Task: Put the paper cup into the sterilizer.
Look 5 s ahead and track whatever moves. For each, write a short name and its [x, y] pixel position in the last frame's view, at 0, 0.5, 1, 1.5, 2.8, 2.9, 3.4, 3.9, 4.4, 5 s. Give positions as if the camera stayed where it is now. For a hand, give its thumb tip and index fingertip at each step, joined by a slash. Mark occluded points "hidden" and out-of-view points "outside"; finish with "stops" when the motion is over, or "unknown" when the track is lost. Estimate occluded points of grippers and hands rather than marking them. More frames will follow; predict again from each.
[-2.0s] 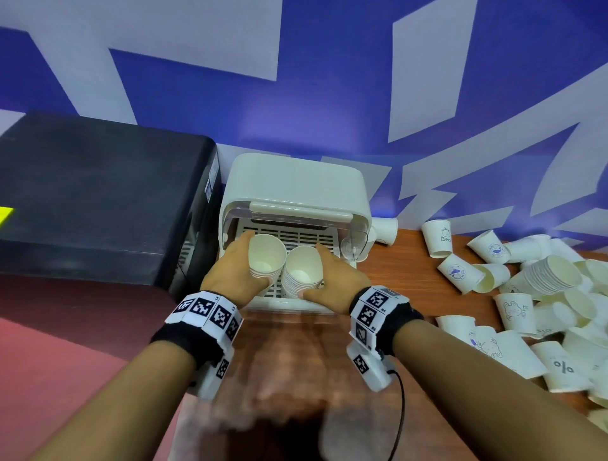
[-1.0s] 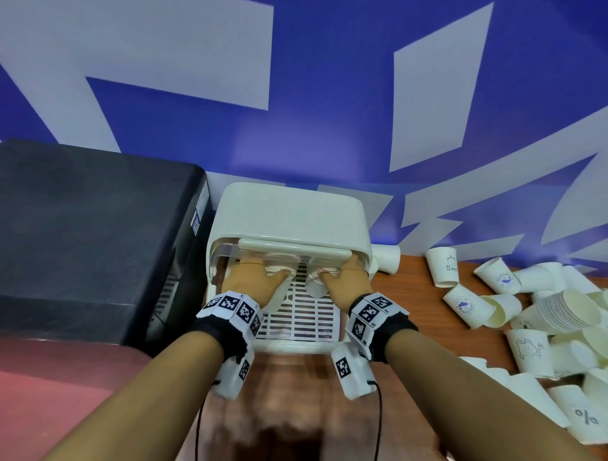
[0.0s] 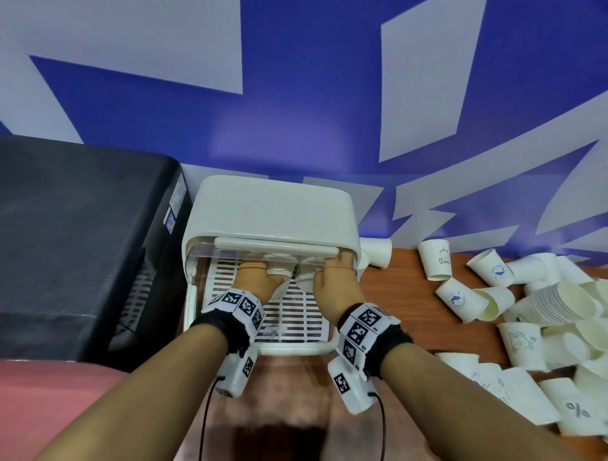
stack of white paper cups: [308, 275] [311, 275] [319, 269] stops
paper cup with blue logo: [459, 363] [459, 363] [459, 363] [459, 363] [458, 355] [454, 345] [437, 334] [442, 339] [456, 340] [379, 348]
paper cup with line drawing: [490, 380] [490, 380] [490, 380] [490, 380] [489, 372] [483, 359] [484, 359] [482, 340] [491, 342] [433, 346]
left hand: [287, 274]/[270, 272] [270, 288]/[254, 272] [277, 304]/[272, 276] [354, 337]/[354, 324] [473, 363]/[440, 326] [467, 356]/[440, 322] [442, 352]/[431, 315] [448, 345]/[435, 326] [457, 326]/[447, 314] [375, 334]/[376, 328]
right hand: [320, 269]/[322, 264] [330, 293]/[312, 252] [346, 319]/[333, 300] [403, 362]/[398, 355] [489, 385]/[472, 336] [482, 363]/[473, 326] [500, 376]/[461, 339] [495, 355]/[484, 344] [511, 335]/[496, 325] [457, 340]/[444, 330]

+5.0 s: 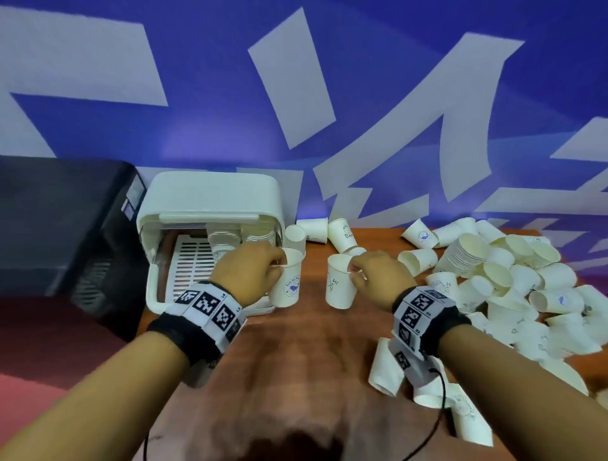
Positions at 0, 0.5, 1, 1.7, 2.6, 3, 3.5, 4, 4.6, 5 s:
paper cup with blue logo: [287, 278] [203, 276] [174, 261] [174, 268] [177, 279] stops
paper cup with line drawing: [340, 281] [277, 283] [216, 269] [212, 279] [216, 283] stops
paper cup with percent sign: [387, 367] [387, 367] [387, 367] [387, 367] [387, 367] [387, 367] [394, 367] [387, 362] [364, 309] [331, 284]
paper cup with smiley print: [431, 388] [431, 388] [431, 388] [431, 388] hidden hidden [430, 378] [419, 382] [405, 325] [385, 288]
left hand: [281, 267]/[285, 265] [196, 265]/[203, 262] [171, 265]/[179, 263] [176, 277]/[183, 280] [212, 261]/[219, 261] [309, 287]/[308, 291] [404, 342]/[386, 329] [412, 364]/[380, 332] [382, 329]/[355, 281] [348, 303]/[324, 260]
right hand: [353, 272]/[348, 268] [284, 275]/[285, 270] [221, 265]/[219, 262] [216, 286]/[216, 284] [237, 280]/[239, 279] [338, 295]/[338, 297] [445, 351]/[417, 350] [436, 370]/[405, 354] [422, 343]/[415, 312] [389, 310]/[393, 251]

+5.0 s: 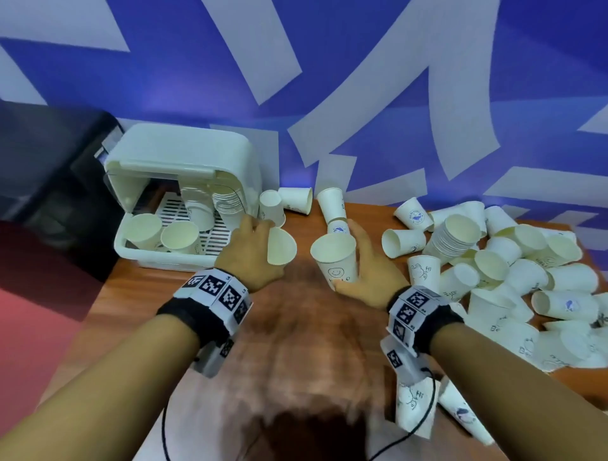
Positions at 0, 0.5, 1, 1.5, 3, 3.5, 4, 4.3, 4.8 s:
paper cup with percent sign: [279, 248] [173, 223] [129, 206] [133, 214] [145, 226] stops
paper cup with smiley print: [335, 259] [231, 230] [183, 216] [173, 218] [180, 237] stops
white paper cup: [296, 200] [296, 200] [296, 200] [296, 200] [296, 200] [296, 200] [306, 198] [306, 203] [312, 198]
left hand: [287, 267]/[271, 222] [171, 241]/[170, 194] [121, 223]/[124, 177] [119, 224]/[127, 186] [212, 222]/[228, 208] [290, 215]/[299, 197] [299, 206]/[308, 180] [299, 208]/[311, 183] [307, 201]/[314, 177]
right hand: [330, 280]/[347, 220] [222, 248]/[245, 207] [175, 236]/[194, 194] [164, 232]/[183, 192] [244, 241]/[257, 224] [325, 218]/[330, 201] [336, 200]/[350, 191] [325, 203]/[343, 198] [327, 201]/[344, 192]

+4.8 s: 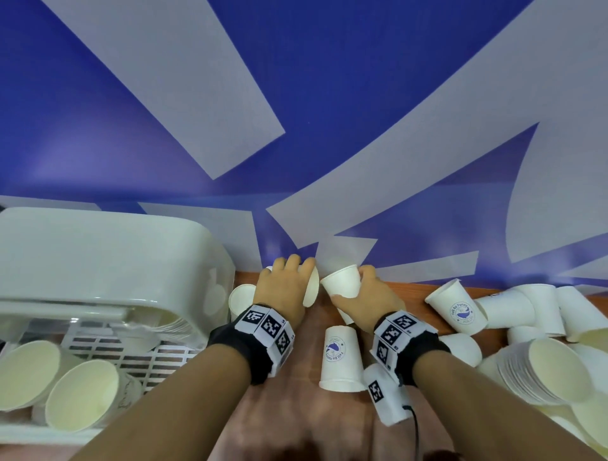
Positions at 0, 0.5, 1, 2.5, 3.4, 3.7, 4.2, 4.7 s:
white paper cup: [309, 285] [301, 303] [132, 371] [23, 363] [29, 377] [25, 378] [19, 379] [19, 379]
paper cup with black lettering: [344, 288] [343, 294] [258, 346] [84, 373] [83, 389] stops
left hand: [301, 297]/[311, 257] [308, 334]/[288, 281] [119, 428]/[123, 332] outside outside/[11, 326] outside [43, 448]/[79, 407] [212, 413]/[226, 364]
right hand: [332, 296]/[356, 275] [323, 318]/[350, 272] [229, 394]/[264, 312] [32, 425]/[77, 332] [28, 438]/[83, 338] [37, 426]/[85, 358] [148, 460]/[175, 429] [335, 407]/[314, 364]

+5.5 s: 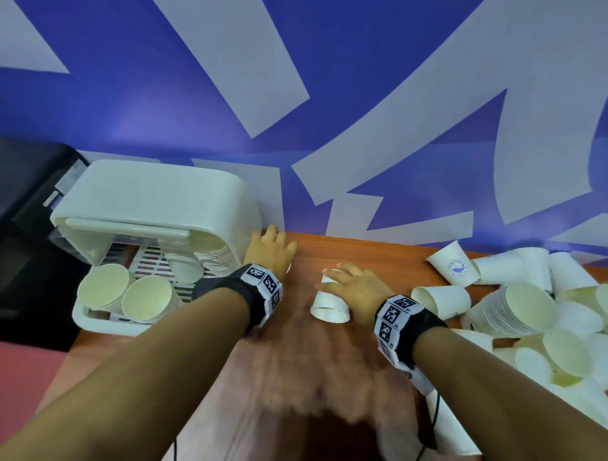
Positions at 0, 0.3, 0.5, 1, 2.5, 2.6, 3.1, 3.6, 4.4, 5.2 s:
white paper cup: [284, 261] [282, 232] [290, 238] [313, 254] [72, 290] [70, 281] [91, 278] [113, 279] [120, 283] [107, 284]
paper cup with blue logo: [331, 298] [339, 301] [342, 302] [357, 272] [147, 312] [144, 309] [140, 295] [132, 291] [148, 301] [148, 301]
left hand: [280, 262]/[290, 239] [290, 256]/[297, 237] [289, 256]/[293, 246] [314, 279]/[304, 229] [29, 334]/[35, 260] [22, 326]/[29, 255] [41, 307]/[55, 247] [59, 304]/[81, 247] [78, 301]/[89, 241] [309, 459]/[312, 410]
right hand: [347, 309]/[315, 281] [347, 310]/[327, 277] [348, 315]/[336, 279] [357, 293]/[364, 243] [117, 330]/[148, 275] [113, 330]/[144, 270] [105, 320]/[139, 261] [101, 319]/[124, 262] [125, 324]/[151, 269] outside/[387, 448]

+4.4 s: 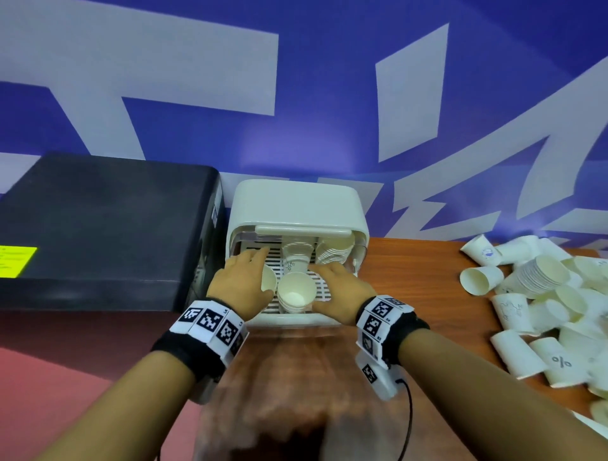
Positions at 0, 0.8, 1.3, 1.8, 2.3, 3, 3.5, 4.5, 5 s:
white paper cup: [268, 280] [253, 283] [253, 283] [253, 283] [253, 283] [253, 283] [253, 283] hidden hidden
paper cup with Hi drawing: hidden hidden [594, 455] [596, 454] [572, 435] [574, 347] [532, 336] [333, 320] [279, 287]
paper cup with blue logo: hidden hidden outside outside outside outside [591, 321] [418, 324] [374, 296]
left hand: [273, 289]/[266, 243] [490, 362]/[476, 336] [548, 390]/[530, 370] [592, 422]/[553, 393] [578, 417]/[530, 386] [568, 347]/[515, 300] [524, 338]/[475, 289] [343, 327]/[306, 274] [289, 302]/[260, 255]
right hand: [308, 305]/[309, 263] [526, 368]/[517, 356] [598, 396]/[586, 385] [599, 446]/[564, 401] [593, 436]/[556, 390] [584, 342]/[599, 314] [550, 334]/[547, 285] [395, 342]/[405, 278] [353, 311]/[370, 262]

